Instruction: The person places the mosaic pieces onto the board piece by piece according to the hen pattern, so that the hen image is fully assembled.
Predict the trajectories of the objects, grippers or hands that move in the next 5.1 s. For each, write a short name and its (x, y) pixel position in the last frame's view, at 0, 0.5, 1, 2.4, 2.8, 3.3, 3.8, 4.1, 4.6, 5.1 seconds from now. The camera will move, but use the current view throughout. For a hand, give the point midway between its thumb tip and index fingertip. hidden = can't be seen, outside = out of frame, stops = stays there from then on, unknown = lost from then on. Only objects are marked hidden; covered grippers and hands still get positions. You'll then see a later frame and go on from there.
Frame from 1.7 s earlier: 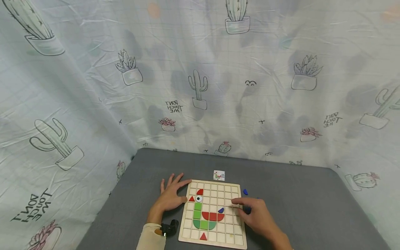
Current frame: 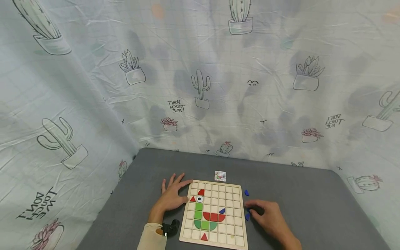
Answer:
blue semicircle mosaic piece: (248, 209) (237, 204) (230, 202) stops
blue semicircle mosaic piece: hidden hidden hidden hidden hidden hidden (240, 212) (231, 212) stops
right hand: (245, 210) (233, 206) (225, 205) (253, 219) (257, 224) (254, 224) (236, 215) (227, 215) (225, 215) (228, 213)

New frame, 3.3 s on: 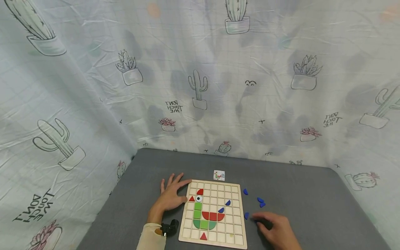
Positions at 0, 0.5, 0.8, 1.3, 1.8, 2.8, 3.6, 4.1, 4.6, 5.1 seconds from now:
blue semicircle mosaic piece: hidden (238, 211) (230, 211) stops
right hand: (253, 223) (234, 214) (226, 214) (223, 214) (226, 212) (245, 223) (248, 228) (243, 223) (251, 218) (249, 228)

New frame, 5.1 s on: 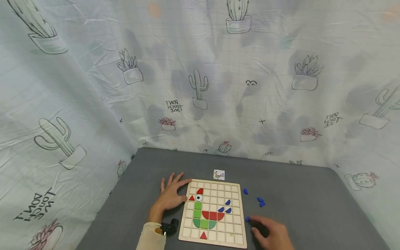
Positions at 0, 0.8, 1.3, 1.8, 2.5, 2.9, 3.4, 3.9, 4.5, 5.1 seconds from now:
blue semicircle mosaic piece: (248, 219) (246, 213) (246, 211) (238, 215) (229, 219) stops
blue semicircle mosaic piece: (262, 204) (262, 204) (262, 204) (262, 204) (262, 204) (262, 204) (262, 204) (263, 212) (265, 222) (262, 223)
right hand: (249, 228) (242, 215) (244, 214) (233, 218) (224, 223) (223, 223) (235, 213) (256, 207) (265, 223) (259, 223)

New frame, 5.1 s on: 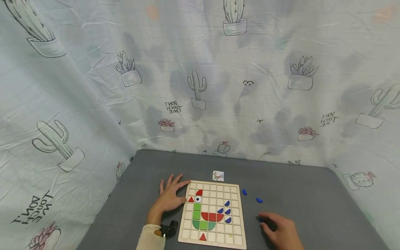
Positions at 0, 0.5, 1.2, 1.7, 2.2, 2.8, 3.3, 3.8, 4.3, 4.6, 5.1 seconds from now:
blue semicircle mosaic piece: (262, 224) (254, 211) (237, 201) stops
blue semicircle mosaic piece: (259, 201) (259, 201) (259, 201) (259, 201) (259, 201) (259, 201) (259, 201) (259, 201) (259, 200) (258, 200) (252, 205)
right hand: (259, 223) (251, 213) (235, 204) (231, 203) (232, 204) (233, 205) (253, 202) (261, 200) (257, 200) (257, 200) (250, 204)

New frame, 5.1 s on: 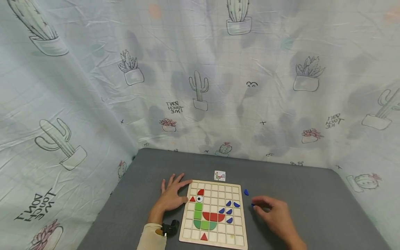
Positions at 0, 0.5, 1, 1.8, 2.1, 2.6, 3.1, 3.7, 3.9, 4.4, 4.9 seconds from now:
blue semicircle mosaic piece: (254, 206) (240, 210) stops
blue semicircle mosaic piece: (246, 192) (246, 192) (246, 192) (246, 192) (246, 192) (246, 192) (245, 191) (248, 203) (248, 208) (240, 219) (237, 219)
right hand: (252, 205) (237, 212) (234, 213) (252, 207) (263, 205) (255, 198) (243, 191) (246, 203) (245, 210) (236, 222) (235, 222)

